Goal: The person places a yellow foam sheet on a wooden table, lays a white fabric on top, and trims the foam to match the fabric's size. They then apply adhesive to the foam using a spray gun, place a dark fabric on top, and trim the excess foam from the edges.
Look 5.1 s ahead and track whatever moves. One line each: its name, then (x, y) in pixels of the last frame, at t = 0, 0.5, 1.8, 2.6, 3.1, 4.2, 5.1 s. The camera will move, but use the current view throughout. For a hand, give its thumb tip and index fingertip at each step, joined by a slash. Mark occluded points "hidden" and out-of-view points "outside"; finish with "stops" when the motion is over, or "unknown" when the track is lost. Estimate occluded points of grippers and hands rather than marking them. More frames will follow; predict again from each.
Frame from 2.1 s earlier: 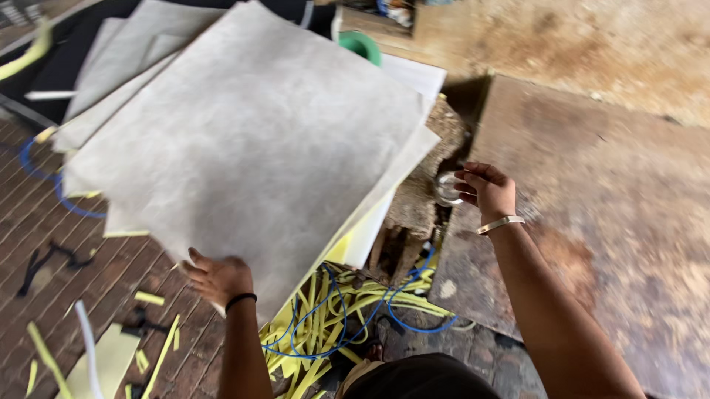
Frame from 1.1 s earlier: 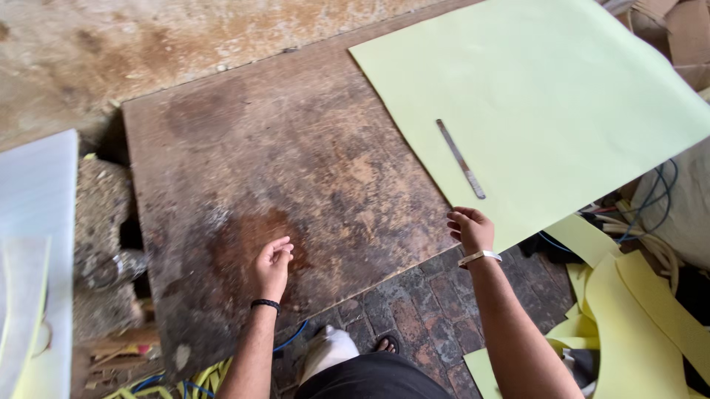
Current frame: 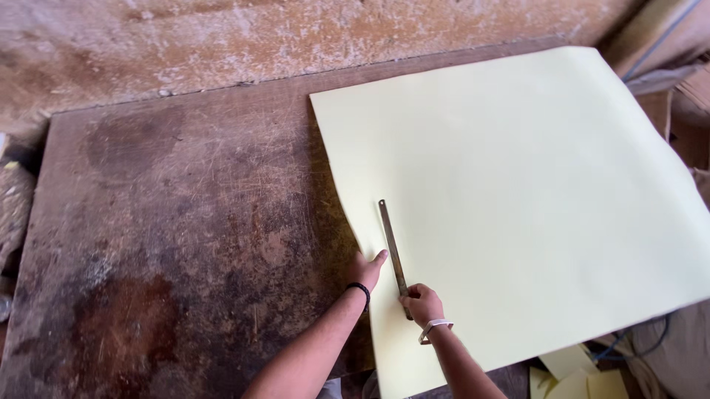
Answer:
large yellow foam sheet: (516, 211) (521, 233) (308, 253) (333, 239) (313, 229) (349, 189) (349, 189)
steel ruler blade: (394, 255) (452, 232) (296, 271) (277, 289) (338, 289) (503, 373) outside
left hand: (383, 255)/(370, 256) (317, 259)/(303, 252) (121, 309)/(112, 291) (99, 315)/(86, 296) (98, 316)/(83, 311) (321, 370)/(315, 325) outside
right hand: (403, 297)/(408, 293) (467, 276)/(467, 272) (313, 317)/(317, 314) (294, 338)/(296, 334) (338, 330)/(343, 332) outside outside

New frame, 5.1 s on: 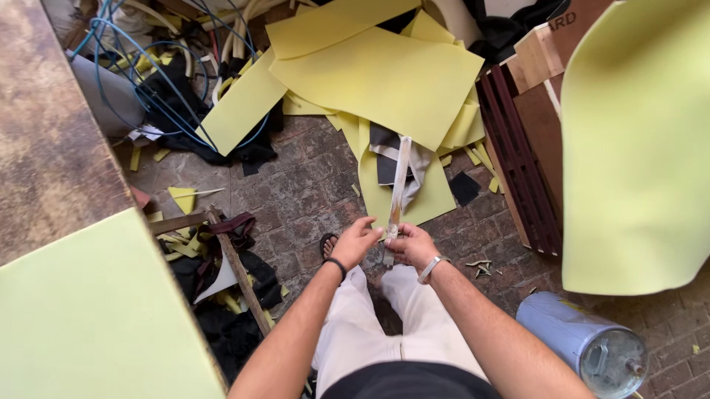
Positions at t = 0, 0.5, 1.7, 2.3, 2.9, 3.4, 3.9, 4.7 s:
steel ruler blade: (401, 186) (391, 182) (374, 167) (296, 165) outside outside outside outside
off-white fabric piece: (408, 172) (408, 172) (467, 163) (493, 133) outside outside (119, 377) outside
left hand: (380, 233)/(373, 222) (386, 229)/(392, 227) (373, 214)/(376, 215) (309, 203)/(308, 204) outside outside outside outside
right hand: (389, 242)/(389, 234) (429, 226)/(429, 224) (521, 146)/(521, 141) (570, 40)/(570, 31) outside outside outside outside

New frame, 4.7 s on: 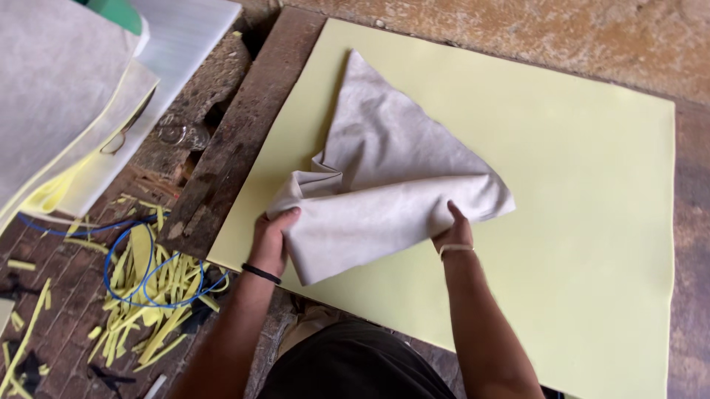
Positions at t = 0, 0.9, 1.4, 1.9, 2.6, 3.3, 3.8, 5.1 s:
off-white fabric piece: (383, 183) (409, 156) (371, 187) (377, 184) (378, 183) (380, 190) (382, 190) (381, 181)
left hand: (295, 212)/(298, 204) (253, 171)/(256, 166) (257, 179)/(261, 185) (251, 197)/(239, 207) (253, 206)/(247, 204) (252, 204)/(247, 204) (252, 204)/(245, 202) (238, 214)/(229, 210)
right hand: (451, 203)/(444, 203) (480, 260)/(488, 258) (450, 280)/(446, 287) (459, 302)/(467, 305) (462, 299)/(472, 297) (454, 307)/(465, 308) (485, 312)/(489, 314) (483, 280)/(501, 276)

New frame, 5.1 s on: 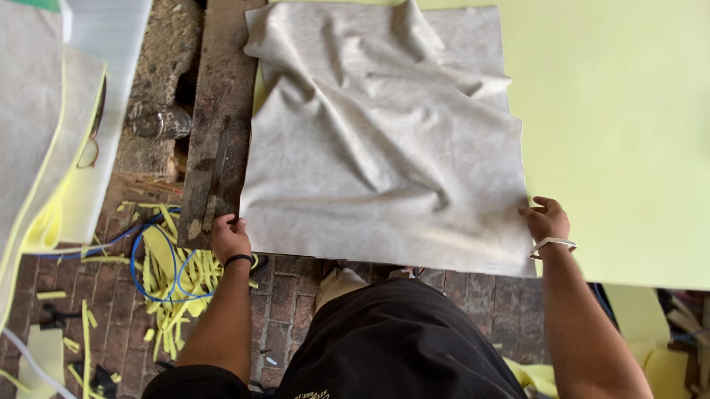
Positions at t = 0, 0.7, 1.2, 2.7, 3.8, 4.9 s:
off-white fabric piece: (383, 139) (390, 156) (387, 147) (373, 143) stops
left hand: (243, 221)/(231, 219) (277, 139)/(264, 131) (259, 129)/(252, 130) (269, 157)/(255, 134) (273, 236)/(250, 215) (276, 145)/(266, 116)
right hand: (521, 212)/(537, 202) (514, 147)/(516, 144) (527, 140)/(532, 139) (290, 191)/(290, 157) (441, 226)/(479, 208) (303, 97)/(305, 78)

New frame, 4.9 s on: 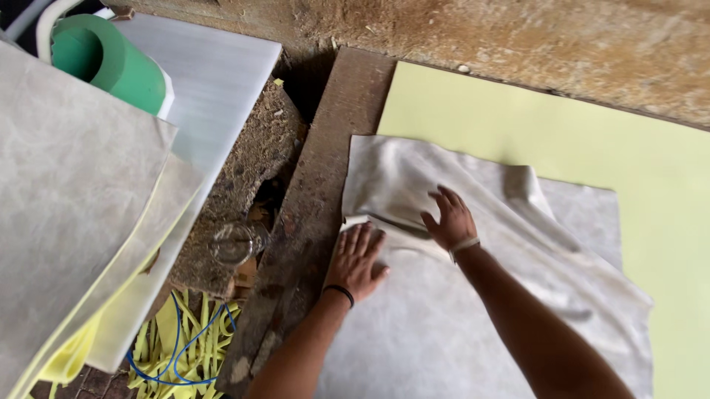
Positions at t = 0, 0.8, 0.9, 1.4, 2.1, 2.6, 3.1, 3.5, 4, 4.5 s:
off-white fabric piece: (488, 288) (471, 248) (477, 252) (485, 266) (490, 267) (485, 273) (497, 251) (496, 249) (490, 257) (493, 248)
left hand: (387, 267)/(380, 229) (394, 258)/(386, 220) (397, 254)/(387, 217) (427, 201)/(423, 168) (431, 133)/(423, 108) (427, 134)/(421, 109) (464, 249)/(475, 217) (429, 130)/(420, 103) (514, 211)/(512, 178) (543, 164)/(539, 134)
right hand: (425, 214)/(432, 194) (424, 98)/(425, 97) (421, 104)/(422, 106) (417, 119)/(429, 117) (526, 144)/(527, 148) (524, 147)/(534, 141) (437, 236)/(450, 200) (499, 158)/(524, 137) (620, 194)/(649, 193) (623, 185)/(627, 187)

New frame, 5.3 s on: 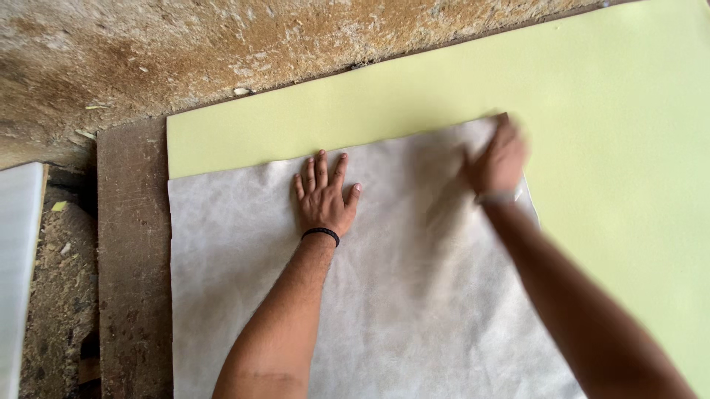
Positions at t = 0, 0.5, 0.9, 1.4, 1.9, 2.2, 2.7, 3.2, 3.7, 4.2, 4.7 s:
off-white fabric piece: (361, 294) (360, 277) (369, 285) (395, 358) outside stops
left hand: (358, 185)/(341, 154) (288, 192)/(260, 163) (256, 187)/(228, 163) outside/(434, 352) outside outside outside outside/(344, 382) (310, 231)/(290, 193) (225, 220)/(190, 193) (274, 280)/(240, 253)
right hand: (461, 147)/(493, 116) (443, 149)/(476, 113) (391, 303)/(404, 258) outside/(575, 375) outside outside outside outside/(390, 346) (320, 221)/(335, 177) (432, 198)/(461, 160) (444, 211)/(478, 178)

